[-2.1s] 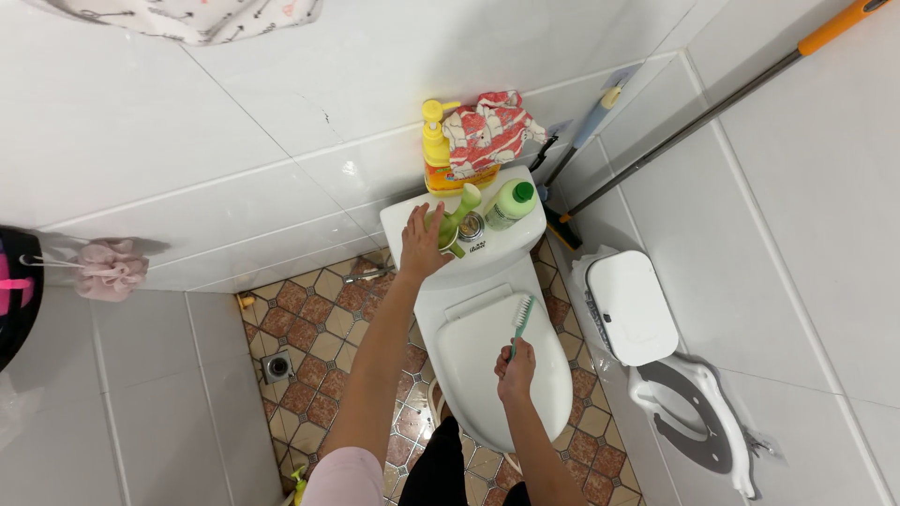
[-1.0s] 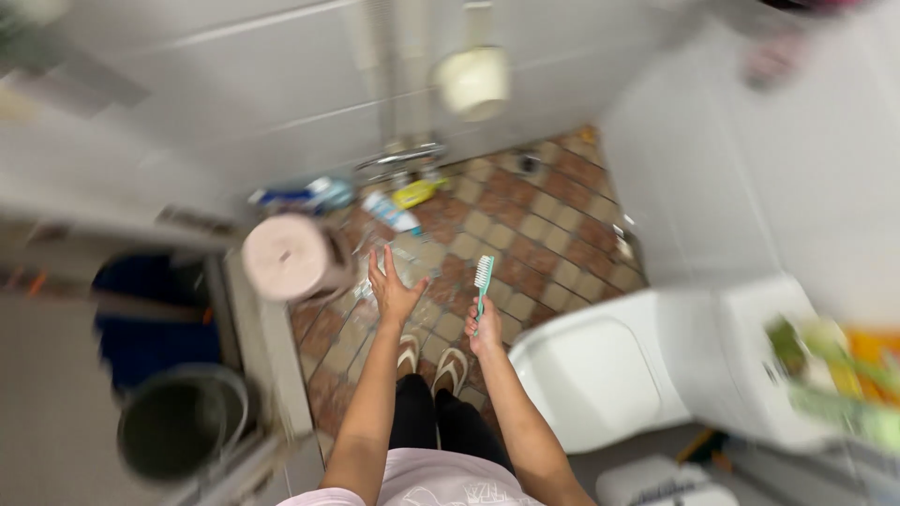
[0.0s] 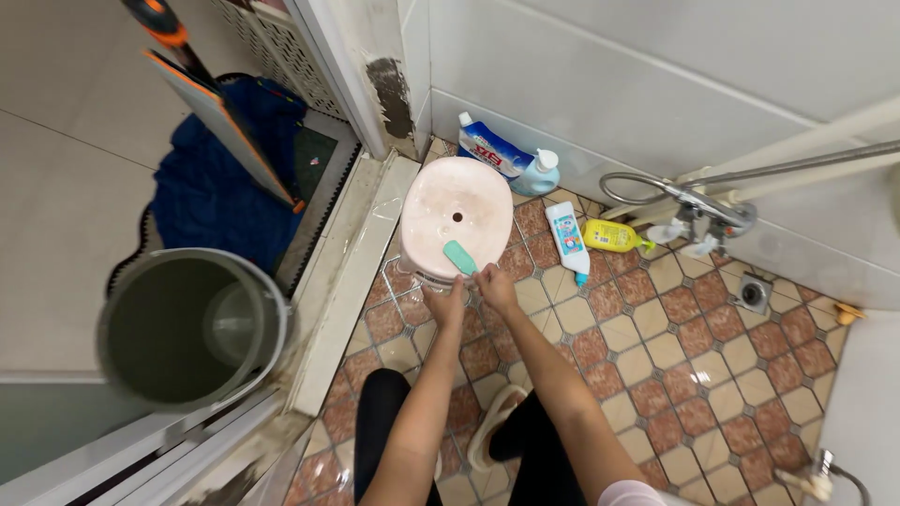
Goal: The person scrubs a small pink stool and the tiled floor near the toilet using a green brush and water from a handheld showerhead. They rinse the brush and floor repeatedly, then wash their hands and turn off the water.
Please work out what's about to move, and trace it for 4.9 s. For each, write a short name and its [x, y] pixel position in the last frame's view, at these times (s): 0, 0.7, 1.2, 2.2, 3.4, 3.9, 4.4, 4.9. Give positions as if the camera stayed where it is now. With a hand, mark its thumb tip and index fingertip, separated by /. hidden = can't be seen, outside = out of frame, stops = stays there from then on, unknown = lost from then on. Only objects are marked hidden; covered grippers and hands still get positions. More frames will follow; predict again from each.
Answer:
green scrub brush: [465, 263] [504, 240] [504, 211] [469, 200] [459, 228] [494, 184] [481, 186] [528, 149]
small pink stool: [457, 221] [475, 227] [485, 229] [493, 216] [490, 216] [490, 221] [491, 221] [485, 226]
left hand: [461, 275]/[419, 278] [473, 269]/[448, 270] [484, 269]/[456, 269] [489, 258]/[459, 256] [489, 255]/[460, 253] [490, 259]/[460, 254] [490, 260]/[460, 255] [486, 265]/[456, 260]
right hand: [475, 269]/[483, 277] [521, 232]/[529, 239] [515, 210]/[525, 224] [482, 198]/[493, 211] [473, 213]/[491, 226] [494, 200]/[507, 219] [499, 176]/[512, 191] [535, 157]/[538, 167]

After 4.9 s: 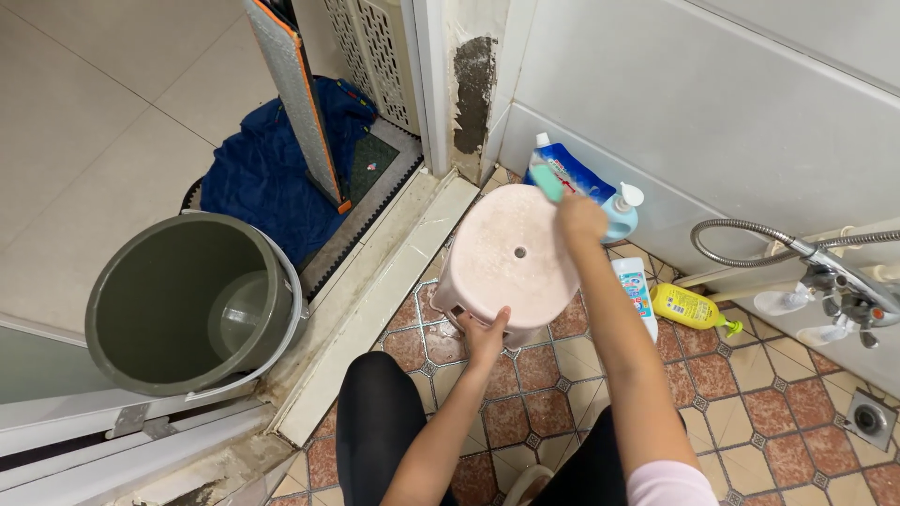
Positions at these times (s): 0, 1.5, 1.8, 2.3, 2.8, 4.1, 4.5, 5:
green scrub brush: [553, 190] [524, 296] [501, 269] [562, 213] [539, 224] [556, 202] [585, 249] [515, 313]
left hand: [507, 310]/[471, 306] [500, 305]/[471, 303] [501, 307]/[476, 303] [490, 306]/[464, 296] [488, 299]/[463, 288] [487, 304]/[444, 276] [485, 299]/[445, 272] [468, 291]/[429, 266]
right hand: [560, 197]/[562, 210] [542, 287]/[560, 313] [521, 261]/[534, 280] [570, 215]/[573, 237] [548, 235]/[551, 247] [551, 228]/[555, 224] [565, 287]/[561, 270] [551, 326]/[538, 302]

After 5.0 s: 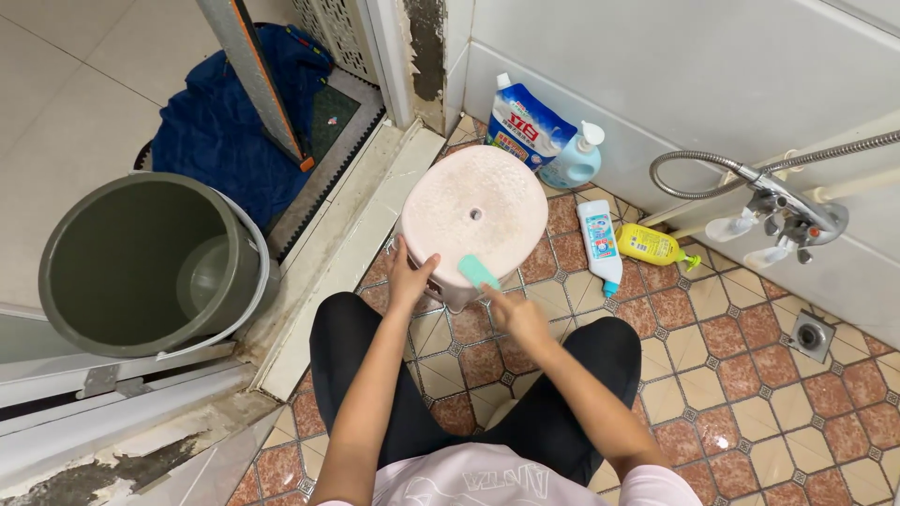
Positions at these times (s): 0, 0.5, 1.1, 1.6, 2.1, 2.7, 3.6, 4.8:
green scrub brush: [484, 278] [539, 216] [531, 264] [550, 334] [419, 431] [357, 443] [476, 452] [484, 139]
small pink stool: [475, 218] [485, 222] [484, 254] [468, 356] outside outside outside hidden
left hand: [438, 258]/[398, 235] [454, 262]/[424, 227] [513, 293]/[479, 275] [509, 397]/[474, 358] [411, 502]/[368, 482] outside [411, 474]/[382, 436] [440, 194]/[398, 175]
right hand: [519, 290]/[506, 267] [535, 233]/[533, 222] [533, 284]/[531, 269] [555, 360]/[552, 335] [431, 456]/[422, 426] [370, 468]/[365, 441] [477, 468]/[479, 478] [499, 146]/[498, 150]

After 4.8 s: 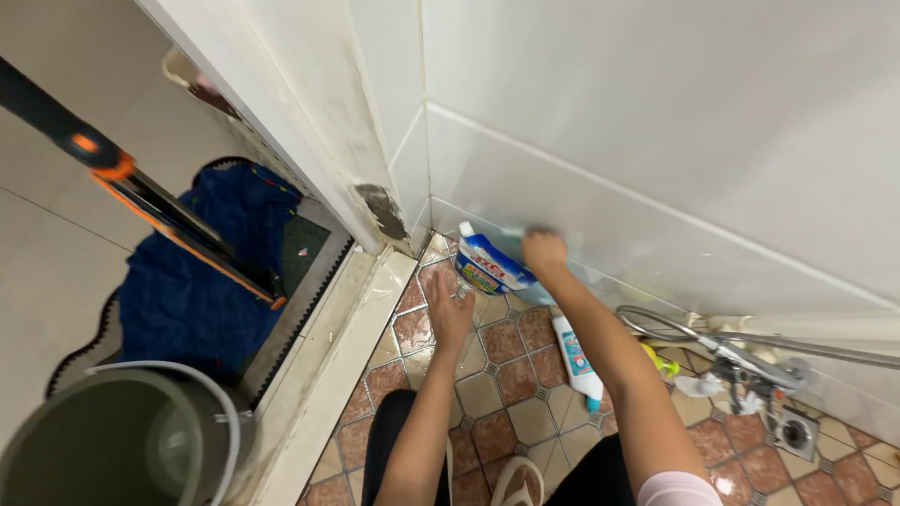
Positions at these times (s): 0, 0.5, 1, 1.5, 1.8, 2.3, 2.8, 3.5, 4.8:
green scrub brush: [517, 236] [503, 222] [590, 248] [550, 248] [574, 258] [500, 210] [482, 204] [539, 235] [581, 261]
blue detergent refill pouch: [491, 264] [491, 264] [502, 250] [507, 260] [508, 261] [461, 258] [441, 239] [450, 245] [455, 257]
light blue pump bottle: [536, 291] [536, 291] [536, 291] [536, 291] [536, 291] [536, 291] [536, 291] [536, 291] [508, 269]
left hand: [474, 294]/[437, 272] [471, 261]/[437, 235] [487, 260]/[460, 227] [515, 269]/[522, 251] [521, 258]/[527, 245] [457, 246]/[458, 243] [437, 235]/[438, 234] [449, 236]/[453, 228] [518, 282]/[495, 262]
right hand: [531, 245]/[530, 247] [520, 232]/[519, 235] [606, 260]/[607, 262] [568, 260]/[570, 260] [591, 266]/[593, 268] [510, 221]/[510, 220] [497, 216]/[499, 214] [552, 250]/[562, 257] [595, 280]/[603, 288]

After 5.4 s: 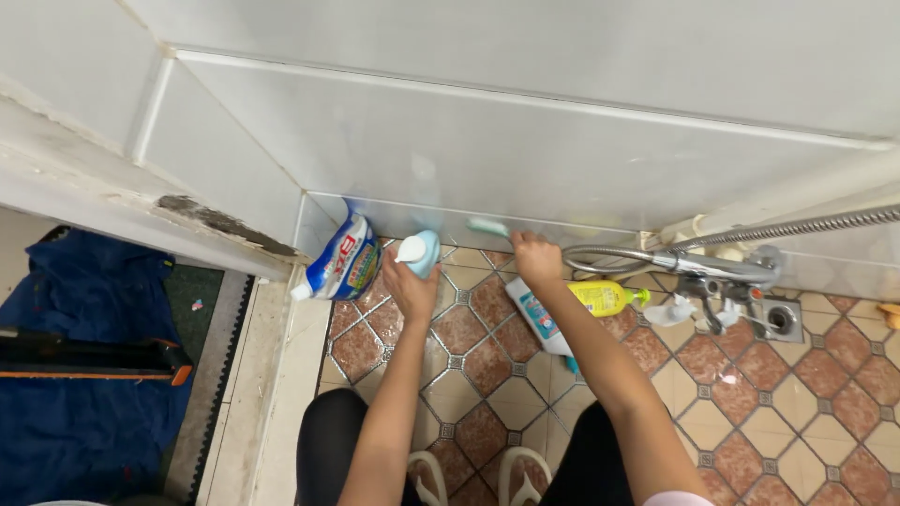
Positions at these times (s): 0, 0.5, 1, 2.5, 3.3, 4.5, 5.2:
green scrub brush: [495, 229] [459, 225] [463, 197] [534, 305] hidden [514, 271] [556, 342]
light blue pump bottle: [419, 253] [430, 275] stops
white cleaner bottle with teal cap: [540, 319] [540, 319] [540, 319] [533, 299] [515, 322] [455, 284] [462, 259]
yellow pump bottle: [600, 298] [600, 298] [600, 298] [600, 298] [567, 294] [488, 292] [506, 274]
left hand: [440, 267]/[392, 249] [436, 266]/[396, 254] [455, 272]/[430, 250] [521, 335]/[528, 329] [543, 343]/[564, 337] [466, 295]/[439, 262] [548, 348]/[539, 320]
right hand: [523, 243]/[522, 241] [476, 234]/[478, 231] [496, 214]/[497, 213] [543, 330]/[548, 323] [593, 274]/[598, 270] [487, 288]/[500, 287] [543, 344]/[541, 334]

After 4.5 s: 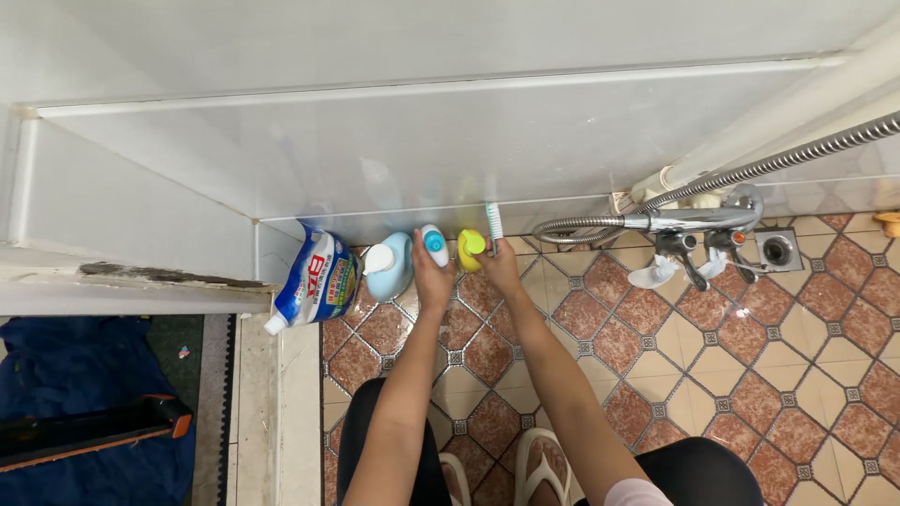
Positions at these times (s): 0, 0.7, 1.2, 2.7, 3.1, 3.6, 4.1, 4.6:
green scrub brush: [495, 226] [552, 291] hidden [562, 272] [591, 279] [634, 289] outside outside
white cleaner bottle with teal cap: [435, 249] [437, 221] [437, 221] [437, 221] [437, 221] [437, 221] hidden hidden
yellow pump bottle: [471, 249] [486, 224] [486, 224] [486, 224] [486, 224] [486, 224] [486, 224] hidden
chrome faucet lever: [686, 261] [686, 261] [630, 230] [612, 217] [612, 217] [612, 217] hidden hidden
left hand: [450, 260]/[414, 229] [545, 296]/[531, 268] [665, 250]/[672, 238] [552, 274]/[555, 270] [556, 274]/[557, 262] [638, 275]/[633, 273] outside outside
right hand: [471, 250]/[484, 245] [539, 295]/[536, 286] [578, 263]/[588, 249] [553, 273]/[564, 271] [562, 278]/[565, 268] [652, 306]/[655, 295] outside/[877, 391] outside

